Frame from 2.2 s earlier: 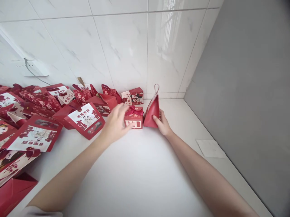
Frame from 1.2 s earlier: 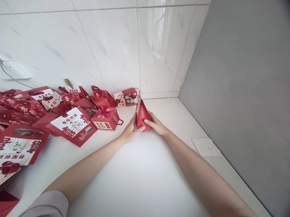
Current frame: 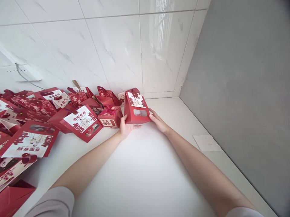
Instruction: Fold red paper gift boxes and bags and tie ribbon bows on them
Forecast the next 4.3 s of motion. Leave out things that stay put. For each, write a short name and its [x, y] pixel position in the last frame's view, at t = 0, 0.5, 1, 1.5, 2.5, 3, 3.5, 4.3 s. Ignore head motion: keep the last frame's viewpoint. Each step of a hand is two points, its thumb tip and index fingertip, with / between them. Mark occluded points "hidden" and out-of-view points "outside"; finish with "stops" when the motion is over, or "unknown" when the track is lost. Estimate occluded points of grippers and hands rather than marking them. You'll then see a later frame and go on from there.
red triangular gift bag with white label and window: [136, 108] [139, 115] [148, 113] [149, 114] [145, 116] [151, 125] stops
left hand: [128, 114]/[139, 113] [131, 116]/[137, 116] [138, 119]/[140, 124] [135, 116]/[143, 118] [137, 119]/[139, 115] [145, 129]/[147, 119] stops
right hand: [149, 115]/[148, 108] [149, 115]/[144, 114] [154, 115]/[149, 113] [155, 114]/[151, 114] [162, 100]/[159, 95] [156, 114]/[152, 111] [168, 114]/[160, 113] [172, 115]/[166, 116]

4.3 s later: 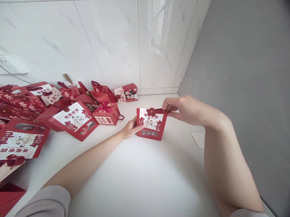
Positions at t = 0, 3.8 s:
right hand: [171, 113]/[165, 114] [155, 122]/[153, 118]

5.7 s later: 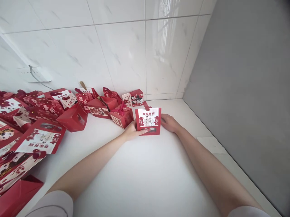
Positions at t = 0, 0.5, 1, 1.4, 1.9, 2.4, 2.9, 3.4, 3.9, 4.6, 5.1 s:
red triangular gift bag with white label and window: [148, 121] [145, 118] [144, 114] stops
left hand: [147, 132]/[145, 120] [139, 124]/[141, 116] [136, 119]/[139, 114] stops
right hand: [158, 119]/[155, 116] [153, 128]/[149, 116] [155, 126]/[151, 118] stops

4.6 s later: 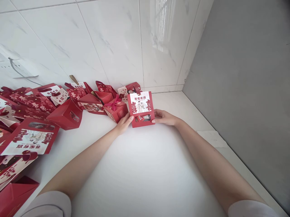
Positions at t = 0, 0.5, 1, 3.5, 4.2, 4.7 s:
right hand: [153, 122]/[149, 114] [153, 122]/[149, 114] [153, 122]/[149, 114] [146, 126]/[143, 107] [147, 125]/[146, 105] [147, 125]/[146, 105]

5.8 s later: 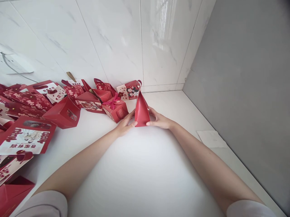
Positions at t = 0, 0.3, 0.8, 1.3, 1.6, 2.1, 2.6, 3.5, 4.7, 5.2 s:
left hand: [137, 122]/[139, 112] [137, 122]/[139, 112] [137, 122]/[139, 112] [137, 122]/[139, 112] [137, 122]/[139, 113] [137, 122]/[139, 112] [137, 122]/[139, 113] [134, 118]/[138, 110] [128, 112]/[138, 111] [132, 116]/[133, 109]
right hand: [147, 125]/[146, 104] [147, 125]/[146, 103] [147, 125]/[146, 103] [147, 125]/[146, 103] [147, 125]/[145, 104] [147, 125]/[145, 105] [147, 125]/[145, 104] [147, 120]/[146, 104] [152, 108]/[143, 108] [150, 118]/[142, 110]

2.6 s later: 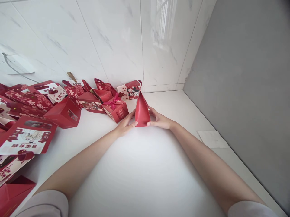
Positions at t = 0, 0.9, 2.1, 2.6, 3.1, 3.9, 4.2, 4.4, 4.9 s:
left hand: [137, 122]/[139, 113] [134, 118]/[138, 110] [129, 112]/[139, 111] [133, 116]/[134, 109] [133, 116]/[135, 109] [142, 125]/[137, 112] [142, 124]/[139, 114] stops
right hand: [147, 125]/[146, 104] [148, 120]/[147, 104] [152, 108]/[143, 108] [151, 118]/[143, 110] [150, 117]/[143, 110] stops

